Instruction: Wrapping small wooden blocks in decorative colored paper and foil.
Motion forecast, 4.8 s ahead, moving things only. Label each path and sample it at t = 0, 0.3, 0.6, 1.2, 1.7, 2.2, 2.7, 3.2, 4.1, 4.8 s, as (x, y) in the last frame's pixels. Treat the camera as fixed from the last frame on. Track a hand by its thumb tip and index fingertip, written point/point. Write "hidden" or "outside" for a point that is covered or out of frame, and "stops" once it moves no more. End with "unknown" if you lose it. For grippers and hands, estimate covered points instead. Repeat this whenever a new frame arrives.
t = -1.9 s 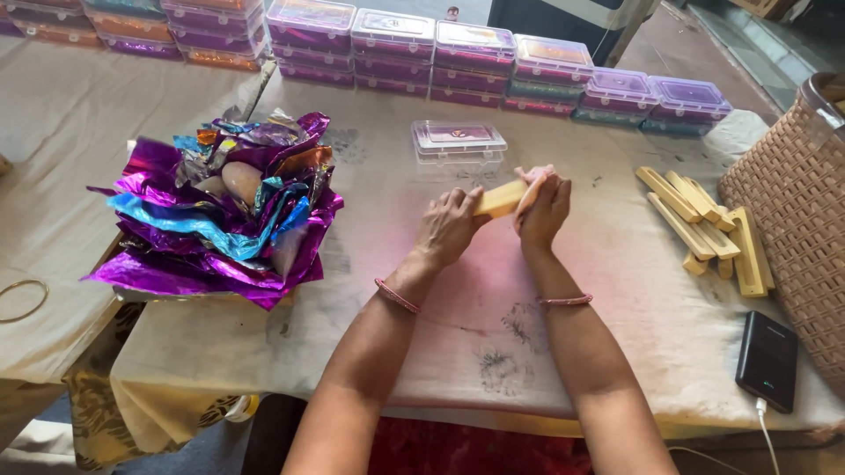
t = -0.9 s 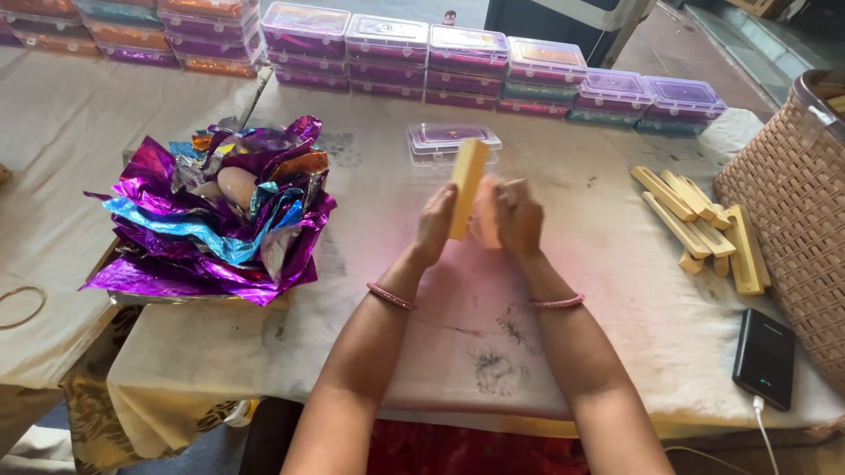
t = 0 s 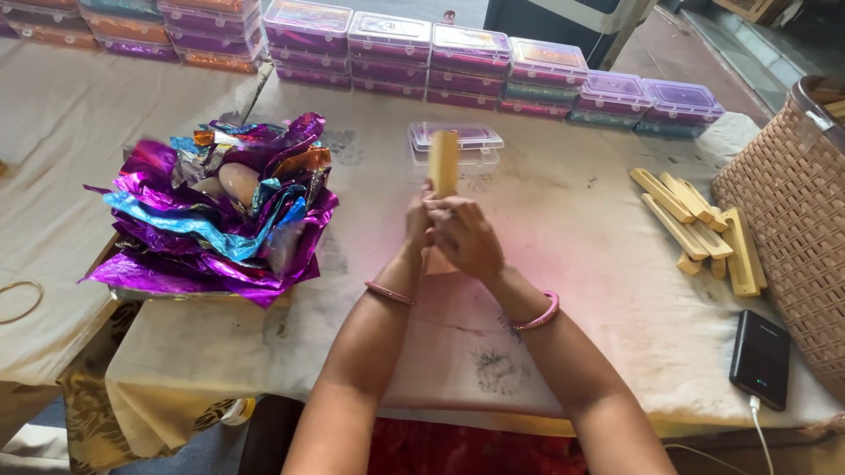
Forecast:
yellow wooden block: (442, 172) (467, 195) (500, 203) (437, 188) (494, 204) (471, 208) (454, 162) (475, 187) (478, 169) (445, 165)
pale pink cloth: (440, 257) (461, 231) (512, 196) (472, 220) (463, 193) (493, 217) (426, 189) (536, 149) (456, 178) (422, 200)
left hand: (423, 190)/(440, 196) (464, 197)/(481, 193) (489, 213)/(496, 198) (415, 175)/(387, 163) (457, 219)/(454, 199) (460, 227)/(452, 191) (427, 180)/(448, 175) (454, 194)/(466, 189) (449, 196)/(467, 189) (443, 195)/(458, 190)
right hand: (433, 231)/(430, 209) (469, 196)/(475, 164) (521, 186)/(539, 166) (486, 201)/(482, 187) (470, 205)/(472, 197) (474, 209)/(496, 183) (434, 237)/(430, 202) (520, 179)/(530, 152) (449, 227)/(451, 197) (435, 246)/(433, 212)

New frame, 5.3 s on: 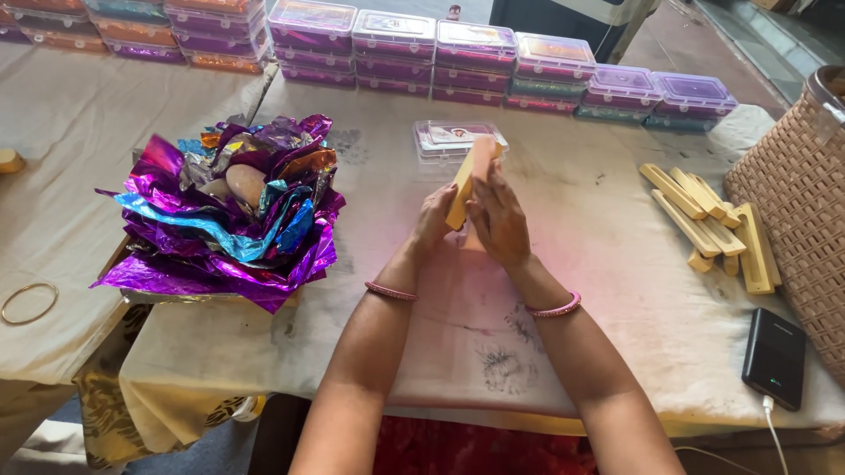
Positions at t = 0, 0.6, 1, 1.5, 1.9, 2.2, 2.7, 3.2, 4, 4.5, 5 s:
yellow wooden block: (463, 187) (486, 190) (494, 204) (508, 201) (474, 204) (500, 201) (483, 209) (492, 174) (459, 171) (472, 200) (500, 198)
pale pink cloth: (481, 169) (515, 167) (463, 183) (465, 181) (507, 200) (462, 178) (496, 232) (526, 165) (476, 235) (504, 204) (455, 183)
left hand: (451, 184)/(470, 176) (482, 200)/(485, 184) (458, 214)/(439, 174) (461, 208)/(444, 167) (475, 227)/(443, 166) (457, 204)/(443, 165) (482, 223)/(472, 193) (481, 186)/(484, 172) (457, 177)/(454, 151) (478, 210)/(456, 188) (457, 211)/(442, 188)
right hand: (472, 202)/(480, 174) (504, 188)/(505, 163) (454, 214)/(449, 188) (456, 218)/(458, 187) (488, 201)/(507, 172) (448, 221)/(450, 185) (496, 193)/(512, 193) (513, 178)/(531, 147) (461, 208)/(477, 169) (521, 198)/(513, 190) (450, 220)/(453, 188)

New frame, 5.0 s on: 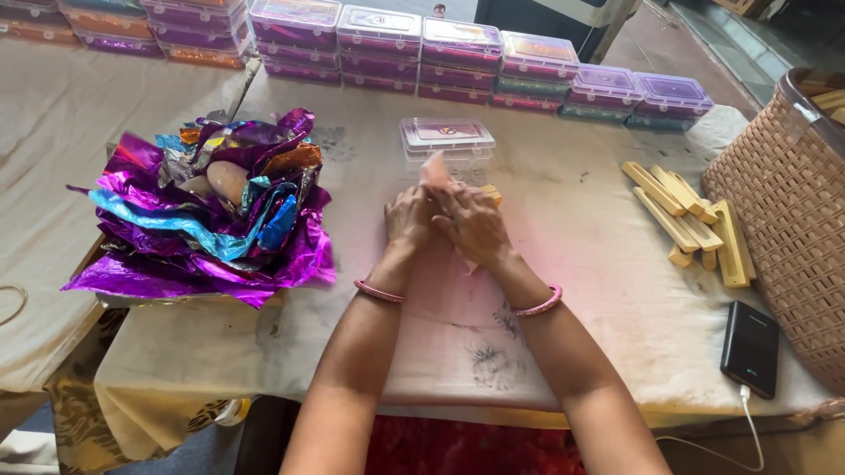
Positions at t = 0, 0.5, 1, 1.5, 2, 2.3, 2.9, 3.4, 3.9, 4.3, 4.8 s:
yellow wooden block: (483, 197) (483, 189) (480, 198) (446, 207) (462, 205) (485, 199) (481, 199) (449, 205) (446, 207) (451, 207) (483, 201)
pale pink cloth: (440, 182) (447, 196) (429, 201) (484, 186) (506, 191) (445, 196) (454, 195) (464, 186) (482, 184) (506, 189) (445, 195)
left hand: (441, 210)/(426, 187) (448, 215)/(439, 194) (442, 213)/(434, 192) (446, 224)/(430, 200) (450, 227)/(431, 202) (427, 206)/(423, 196) (438, 209)/(429, 197) (448, 216)/(432, 196) (446, 223)/(427, 170) (450, 227)/(432, 174) (440, 217)/(426, 172)
right hand: (435, 219)/(437, 187) (455, 206)/(454, 202) (437, 219)/(431, 189) (465, 203)/(466, 187) (504, 192)/(508, 185) (434, 221)/(432, 199) (441, 214)/(437, 196) (454, 207)/(448, 191) (463, 198)/(467, 186) (467, 199)/(471, 184) (437, 220)/(433, 195)

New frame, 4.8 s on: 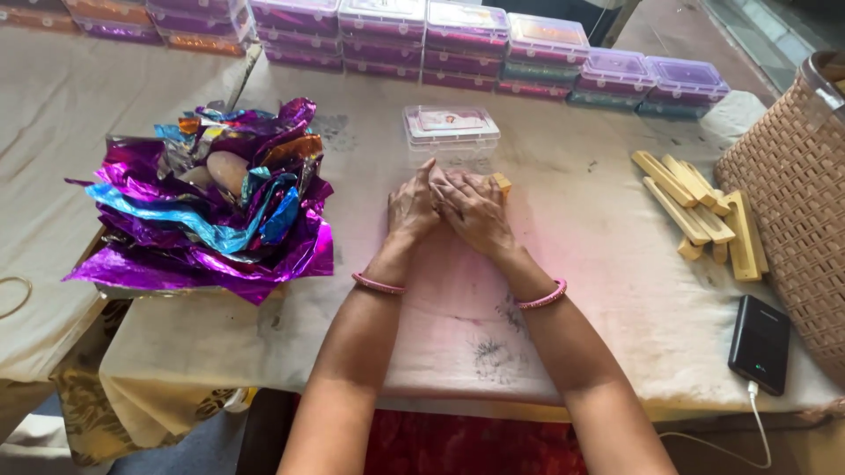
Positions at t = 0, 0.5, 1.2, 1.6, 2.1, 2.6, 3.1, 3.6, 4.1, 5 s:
yellow wooden block: (488, 186) (446, 193) (485, 180) (454, 187) (467, 182) (457, 194) (476, 187) (463, 193) (449, 193) (469, 183)
pale pink cloth: (449, 181) (469, 177) (454, 177) (494, 166) (503, 165) (493, 129) (512, 170) (501, 171) (472, 173) (518, 159)
left hand: (444, 204)/(430, 157) (446, 208)/(431, 158) (433, 187)/(431, 146) (454, 205)/(443, 168) (457, 198)/(449, 169) (447, 175)/(468, 170) (460, 202)/(459, 167) (457, 213)/(437, 150) (450, 208)/(438, 150) (457, 201)/(441, 145)
right hand: (441, 207)/(436, 181) (450, 196)/(450, 175) (436, 203)/(433, 180) (469, 179)/(479, 156) (492, 170)/(502, 157) (459, 190)/(469, 147) (515, 161)/(519, 165) (495, 173)/(512, 165) (455, 186)/(455, 175) (512, 162)/(514, 157)

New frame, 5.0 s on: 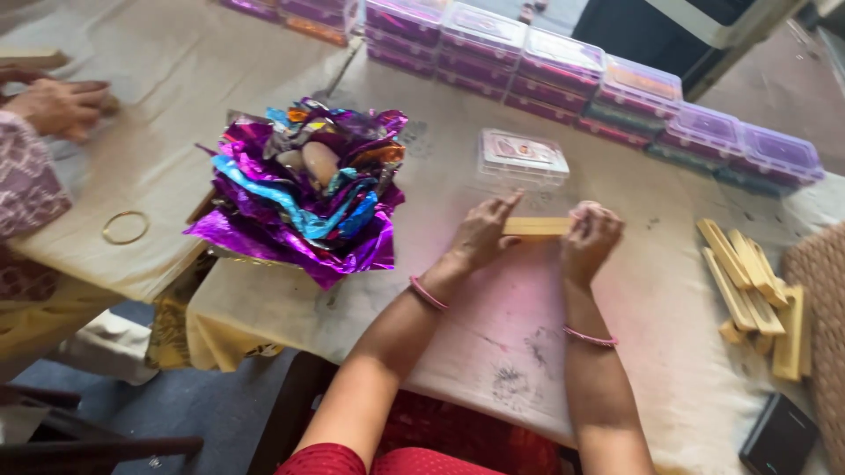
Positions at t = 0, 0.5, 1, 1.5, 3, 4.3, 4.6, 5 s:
pale pink cloth: (591, 214) (606, 248) stops
orange and silver foil sheet: (380, 156) (380, 156) (380, 156) (395, 150) (387, 154) (371, 166) (388, 181) (413, 182)
left hand: (520, 241)/(519, 187) (361, 105)/(362, 90) (333, 162)/(312, 134) (336, 184)/(337, 152) (335, 177)/(338, 159) (330, 183)/(329, 155) (325, 183)/(324, 172) (324, 186)/(324, 171)
right hand: (584, 215)/(587, 210) (535, 226)/(542, 213) (412, 203)/(412, 197) (352, 189)/(344, 175) (363, 175)/(355, 170) (403, 184)/(399, 181) (427, 204)/(423, 200) (482, 200)/(480, 198)

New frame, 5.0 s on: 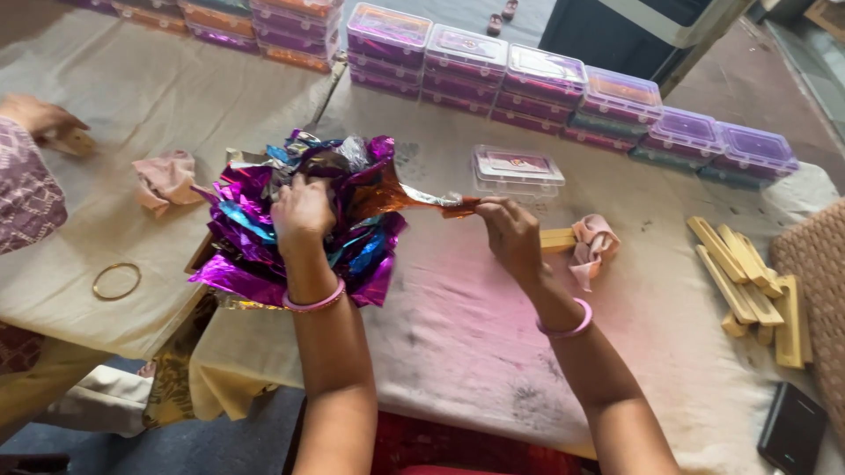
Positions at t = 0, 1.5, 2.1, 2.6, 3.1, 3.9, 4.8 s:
yellow wooden block: (553, 239) (538, 199) (549, 205) (591, 198) (509, 231) (509, 242) (518, 237)
orange and silver foil sheet: (409, 198) (504, 240) (494, 235) (497, 238) (499, 243) (493, 239) (495, 221)
left hand: (319, 208)/(317, 194) (469, 234)/(471, 196) (495, 245)/(481, 216) (498, 250)/(484, 221) (462, 207)/(459, 193) (500, 257)/(497, 233) (516, 277)/(508, 242)
right hand: (480, 210)/(478, 208) (557, 221)/(564, 205) (554, 222)/(571, 202) (566, 218)/(590, 194) (527, 247)/(520, 222) (510, 260)/(520, 213) (525, 248)/(531, 241)

